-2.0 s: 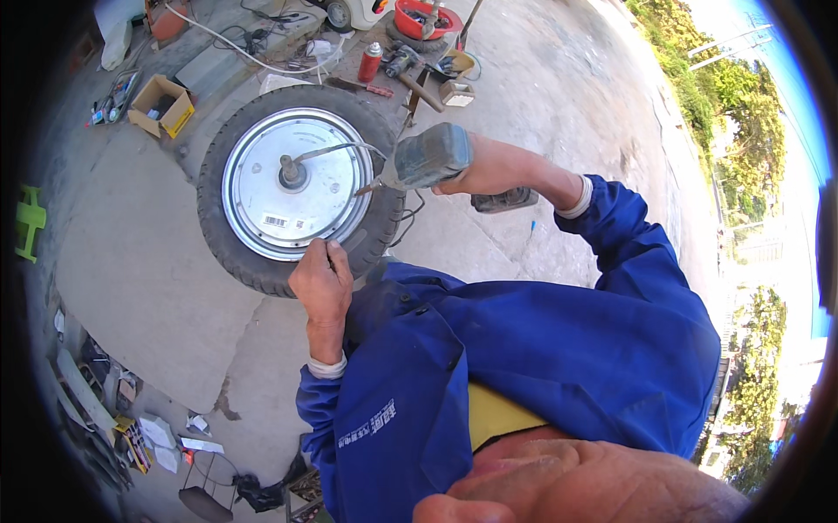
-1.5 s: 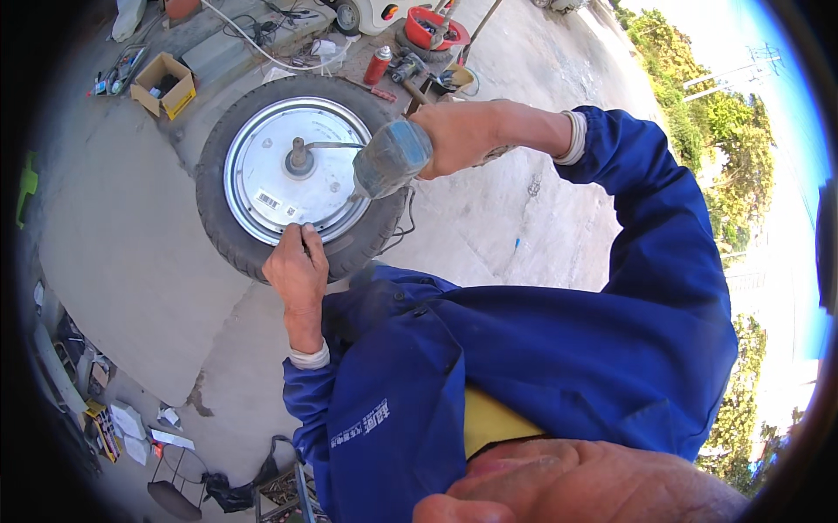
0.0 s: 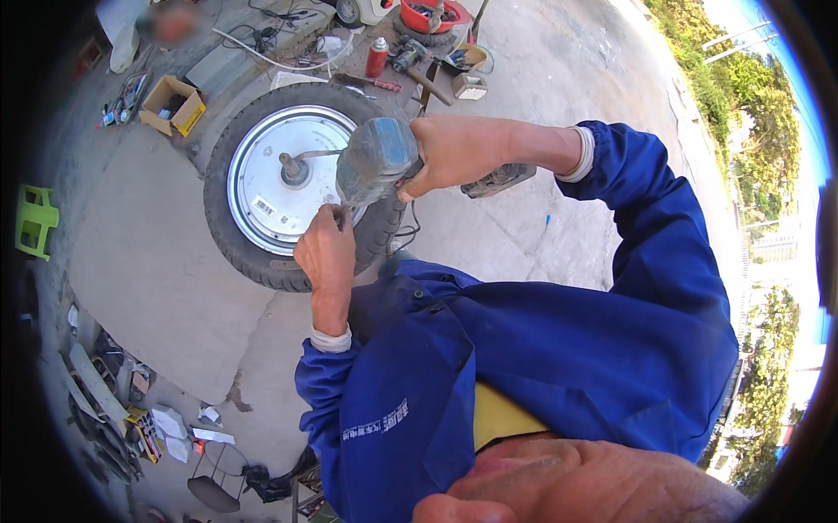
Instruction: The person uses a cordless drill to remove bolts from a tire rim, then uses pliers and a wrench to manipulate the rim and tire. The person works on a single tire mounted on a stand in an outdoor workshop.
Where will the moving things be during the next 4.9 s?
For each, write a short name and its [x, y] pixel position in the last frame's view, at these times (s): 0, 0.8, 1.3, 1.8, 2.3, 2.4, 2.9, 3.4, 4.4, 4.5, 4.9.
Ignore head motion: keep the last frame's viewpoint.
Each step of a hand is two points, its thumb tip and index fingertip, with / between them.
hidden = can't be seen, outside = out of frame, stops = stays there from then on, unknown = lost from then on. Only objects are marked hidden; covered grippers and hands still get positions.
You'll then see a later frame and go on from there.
blue-grey cordless impact drill: [380, 160] [464, 167] [467, 162] [461, 153] [456, 162] [453, 165] [445, 171] [443, 169] [355, 217] [353, 218] [355, 212]
wheel with black tire and silver hub: [301, 182] [303, 180] [303, 179] [303, 179] [304, 186] [305, 186] [304, 188] [302, 188] [300, 206] stops
left hand: [347, 213]/[337, 214] [342, 227]/[340, 223] [328, 230]/[320, 216] [338, 205]/[329, 205] [278, 231]/[272, 236] [241, 239]/[247, 240] [285, 255]/[297, 250] [309, 255]/[318, 247] [286, 257]/[288, 252] [286, 257]/[288, 253] [293, 258]/[295, 254]
right hand: [407, 198]/[428, 169] [459, 205]/[456, 204] [457, 198]/[456, 197] [447, 192]/[451, 183] [440, 201]/[439, 181] [440, 205]/[438, 186] [436, 213]/[433, 194] [433, 210]/[427, 188] [383, 223]/[390, 198] [381, 225]/[389, 199] [387, 225]/[400, 201]

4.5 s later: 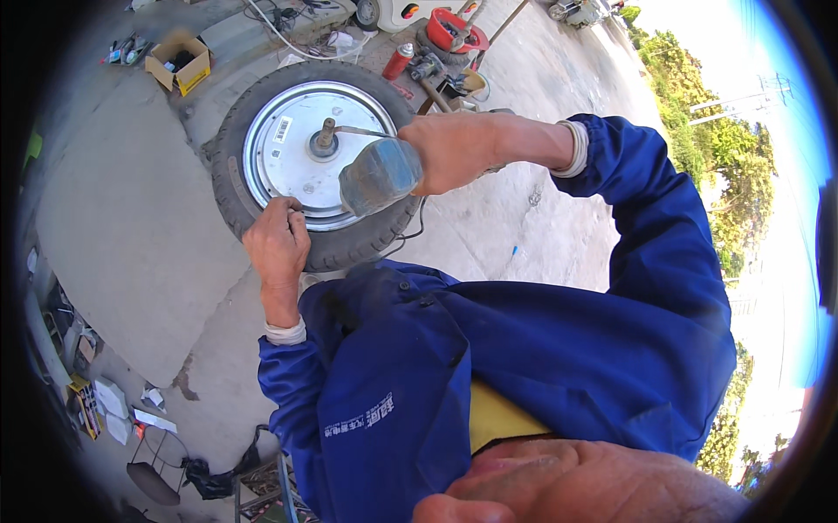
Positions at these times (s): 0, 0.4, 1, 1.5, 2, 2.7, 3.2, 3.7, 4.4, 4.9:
blue-grey cordless impact drill: [384, 174] [389, 168] [407, 150] [475, 170] [476, 177] [404, 168] stops
left hand: [291, 211]/[294, 206] [300, 212]/[303, 208] [345, 210]/[331, 218] [328, 213]/[329, 219] [319, 207]/[326, 231] [322, 218]/[321, 234] [298, 211]/[300, 210] [354, 221]/[334, 220] [355, 215]/[339, 221] [356, 215]/[338, 220]
right hand: [414, 184]/[421, 164] [421, 185]/[432, 168] [426, 196]/[423, 167] [461, 206]/[461, 203] [459, 213]/[460, 208] [435, 182]/[438, 161] [432, 198]/[442, 181] [432, 204]/[444, 177] [436, 214]/[447, 186] [433, 199]/[441, 168]

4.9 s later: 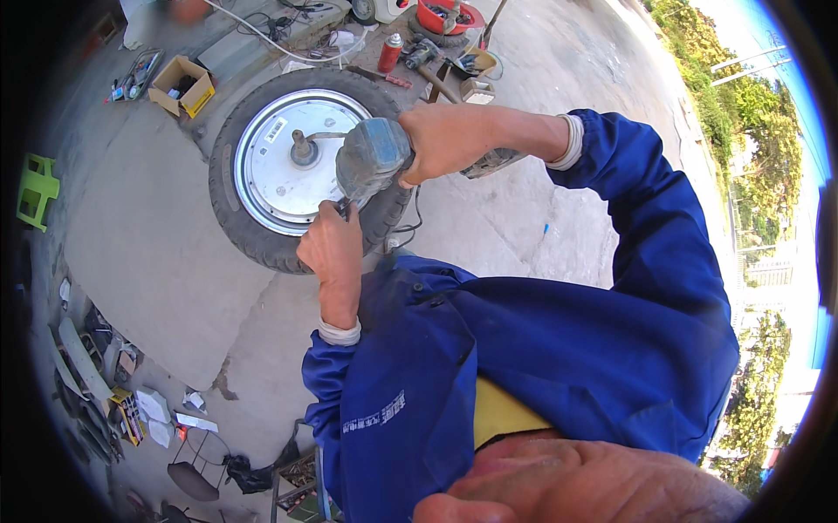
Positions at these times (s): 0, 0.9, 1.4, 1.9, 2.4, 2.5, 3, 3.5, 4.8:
blue-grey cordless impact drill: [375, 158] [364, 157] [443, 159] [469, 174] [470, 164] [463, 164] [452, 172] [428, 173] [357, 159]
left hand: [351, 206]/[334, 214] [343, 210]/[327, 211] [327, 216]/[321, 212] [321, 217]/[318, 222] [310, 217]/[310, 219] [281, 214]/[287, 212] [298, 216]/[299, 206] [302, 213]/[304, 204] [330, 221]/[315, 214]
right hand: [408, 181]/[420, 149] [406, 181]/[412, 147] [438, 201]/[433, 194] [463, 214]/[453, 206] [455, 203]/[448, 194] [449, 206]/[445, 198] [440, 212]/[442, 203] [435, 201]/[432, 183] [393, 184]/[407, 155]

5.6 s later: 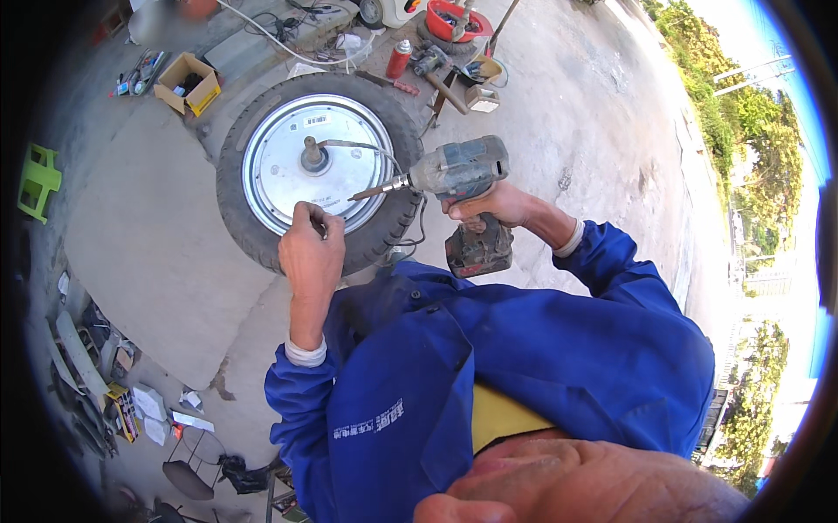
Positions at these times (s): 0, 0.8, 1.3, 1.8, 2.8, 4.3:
blue-grey cordless impact drill: [465, 173] [470, 173] [373, 178] [363, 177] [422, 151] [388, 168]
left hand: [320, 215]/[319, 220] [329, 221]/[332, 229] [292, 220]/[297, 224] [293, 218]/[297, 226] [338, 212]/[328, 218] [298, 212]/[297, 229]
right hand: [453, 218]/[449, 210] [461, 208]/[460, 196] [409, 180]/[410, 160] [405, 190]/[411, 173] [432, 201]/[426, 185] [424, 179]/[421, 162]

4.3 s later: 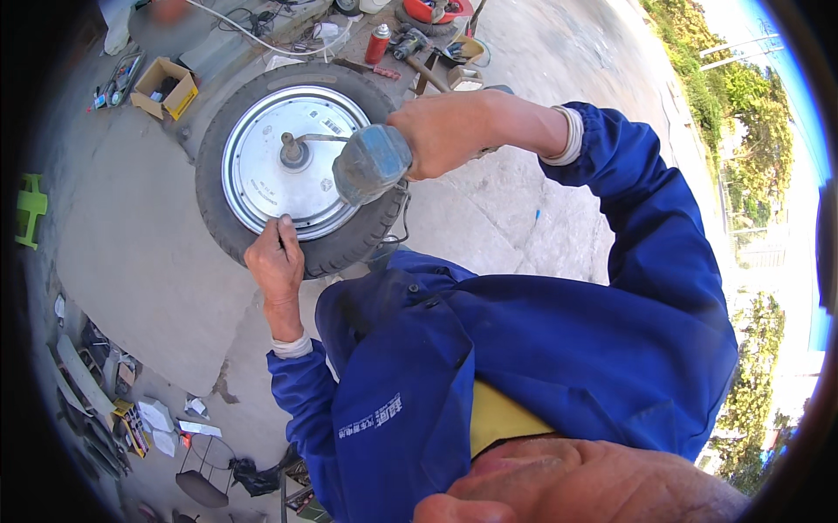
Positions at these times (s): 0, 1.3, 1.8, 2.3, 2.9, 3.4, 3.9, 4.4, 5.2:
blue-grey cordless impact drill: [372, 163] [348, 156] [446, 165] [454, 163] [446, 162] [375, 146] [347, 175] [352, 160] [498, 167]
handful of small dark bolts: hidden hidden hidden [296, 229] [310, 212] hidden hidden hidden hidden
left hand: [283, 215]/[283, 232] [324, 212]/[310, 222] [324, 226]/[319, 231] [294, 205]/[301, 219] [294, 194]/[312, 205] [312, 193]/[317, 192] [333, 217]/[316, 202] [341, 209]/[323, 201] [381, 188]/[377, 175]
right hand: [410, 173]/[407, 155] [387, 189]/[405, 160] [440, 213]/[436, 201] [447, 206]/[444, 195] [447, 198]/[440, 182] [410, 153]/[406, 137] [397, 171]/[397, 155] [405, 173]/[405, 147] [490, 206]/[478, 192]

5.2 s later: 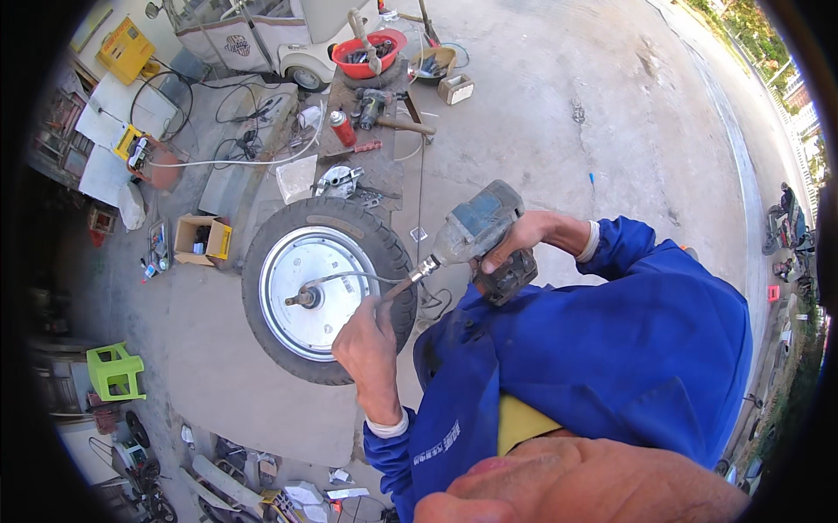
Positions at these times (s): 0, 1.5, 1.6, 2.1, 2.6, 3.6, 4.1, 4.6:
blue-grey cordless impact drill: [481, 228] [566, 166] [551, 153] [491, 122] [466, 87] [363, 115] [338, 128] [341, 114]
wooden-handled hammer: [398, 124] [398, 124] [398, 124] [398, 124] [398, 136] [410, 108] [421, 141] [416, 162]
left hand: [384, 303]/[373, 299] [376, 201]/[371, 199] [379, 201]/[371, 196] [402, 188]/[382, 187] [410, 142]/[409, 151] [432, 132]/[436, 138] [454, 168]/[457, 177] [445, 183]/[449, 193]
right hand: [486, 273]/[472, 261] [560, 181]/[554, 170] [547, 170]/[540, 158] [495, 133]/[492, 130] [473, 92]/[469, 89] [385, 109]/[374, 100] [353, 130]/[345, 124] [369, 118]/[356, 108]

